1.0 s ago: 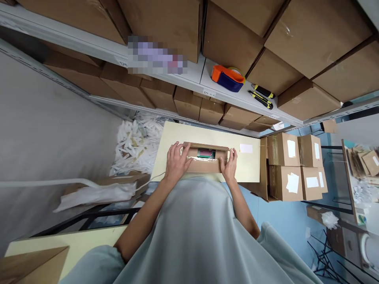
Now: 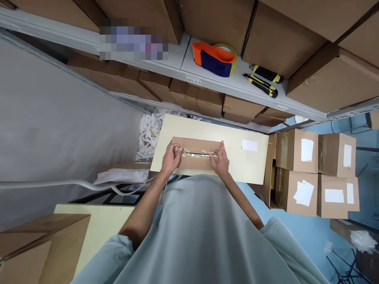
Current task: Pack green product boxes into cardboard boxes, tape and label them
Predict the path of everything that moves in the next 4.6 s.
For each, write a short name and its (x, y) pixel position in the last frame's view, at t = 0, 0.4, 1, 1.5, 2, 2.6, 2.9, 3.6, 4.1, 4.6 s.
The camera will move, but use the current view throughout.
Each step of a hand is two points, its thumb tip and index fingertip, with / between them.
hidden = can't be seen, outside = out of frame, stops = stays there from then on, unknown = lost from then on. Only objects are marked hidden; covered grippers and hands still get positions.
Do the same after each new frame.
orange and blue tape dispenser: (214, 59) (214, 59) (214, 59) (214, 59) (208, 53) (178, 125) (174, 137) (167, 159) (177, 165) (203, 155)
left hand: (181, 148)/(180, 147) (184, 148)/(183, 148) (187, 147)/(187, 137) (190, 135)/(195, 129) (187, 80)/(201, 76) (161, 146)/(165, 142) (158, 155)/(163, 149) (127, 161)/(135, 156) (145, 164)/(153, 168) (167, 145)/(167, 150)
right hand: (211, 154)/(213, 153) (214, 153)/(214, 154) (215, 153)/(217, 154) (219, 139)/(219, 141) (212, 68)/(214, 54) (169, 140)/(181, 130) (163, 150)/(172, 143) (173, 175)/(183, 165) (182, 178)/(196, 172) (201, 163)/(212, 162)

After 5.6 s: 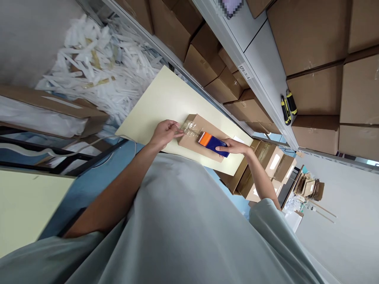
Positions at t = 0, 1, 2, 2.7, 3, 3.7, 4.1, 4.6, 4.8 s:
long cardboard box: (201, 136) hidden (209, 144) (207, 141) (206, 141) (212, 143) (210, 142) (210, 142) (206, 140)
orange and blue tape dispenser: (214, 144) (215, 144) hidden (242, 160) (238, 158) (240, 151) (271, 93) (271, 71) (273, 74)

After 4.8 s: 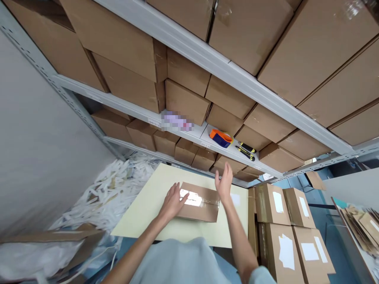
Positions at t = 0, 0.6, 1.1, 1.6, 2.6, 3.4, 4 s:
long cardboard box: (198, 203) (199, 202) (197, 203) (190, 190) (194, 200) stops
orange and blue tape dispenser: (220, 138) (220, 138) (220, 138) (220, 138) (219, 136) (207, 210) (214, 222)
left hand: (185, 193)/(180, 183) (188, 197)/(180, 190) (177, 200)/(182, 195) (167, 193)/(171, 189) (204, 183)/(207, 178) (205, 230)/(203, 225) (205, 237)/(206, 226)
right hand: (219, 171)/(225, 163) (210, 201)/(219, 200) (220, 203)/(219, 203) (211, 204)/(212, 201) (220, 143)/(222, 137) (208, 225)/(201, 219) (214, 233)/(212, 227)

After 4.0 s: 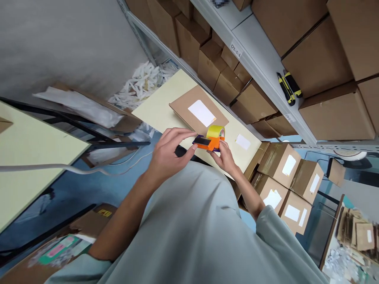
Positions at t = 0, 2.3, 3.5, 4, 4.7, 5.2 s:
long cardboard box: (199, 113) (199, 109) (189, 108) (190, 112) (182, 116) (183, 117)
orange and blue tape dispenser: (210, 140) (228, 155) (236, 136) (220, 132) (195, 144) (223, 157)
left hand: (193, 143)/(197, 134) (208, 125)/(201, 125) (191, 124)/(184, 119) (182, 131)/(182, 117) (197, 115)/(191, 102) (199, 115)/(191, 102)
right hand: (207, 151)/(208, 147) (225, 161)/(228, 159) (238, 137)/(236, 139) (222, 138)/(221, 136) (198, 150)/(195, 144) (226, 163)/(223, 159)

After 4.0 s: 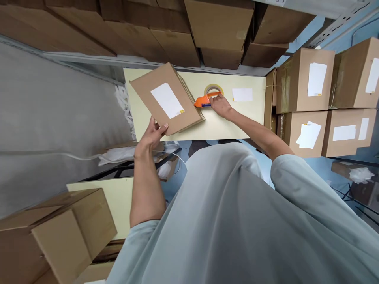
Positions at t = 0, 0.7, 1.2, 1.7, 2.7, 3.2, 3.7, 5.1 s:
long cardboard box: (167, 99) (167, 108) (167, 107) (164, 109) (164, 105) (170, 111) (170, 111) (164, 112)
orange and blue tape dispenser: (208, 97) (195, 127) (229, 121) (208, 98) (224, 124) (215, 100) (210, 96) outside
left hand: (170, 125)/(161, 112) (168, 98)/(151, 89) (169, 97)/(151, 89) (170, 100)/(153, 87) (196, 110)/(190, 103) (205, 125)/(200, 117) (204, 125)/(202, 119) (185, 123)/(181, 112)
right hand: (214, 103)/(213, 101) (201, 131)/(195, 127) (235, 125)/(231, 122) (214, 104)/(211, 102) (230, 126)/(225, 125) (221, 101)/(221, 105) (205, 102)/(211, 102) (193, 83)/(194, 73)

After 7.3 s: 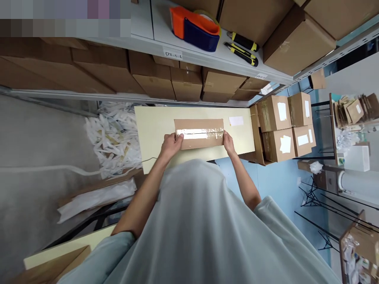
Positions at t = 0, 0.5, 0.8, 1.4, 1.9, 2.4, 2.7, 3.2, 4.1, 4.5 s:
long cardboard box: (200, 133) (200, 133) (200, 133) (200, 125) stops
white adhesive label: (236, 121) (236, 121) (236, 121) (236, 121) (236, 121) (236, 121) (235, 120) (243, 119) (244, 121) (249, 122)
right hand: (225, 130)/(219, 129) (216, 129)/(214, 130) (216, 129)/(212, 130) (218, 139)/(216, 129) (227, 127)/(226, 124) (229, 124)/(225, 124) (231, 121)/(227, 123) (249, 120)/(244, 121) (251, 123)/(246, 125) (254, 126)/(251, 128)

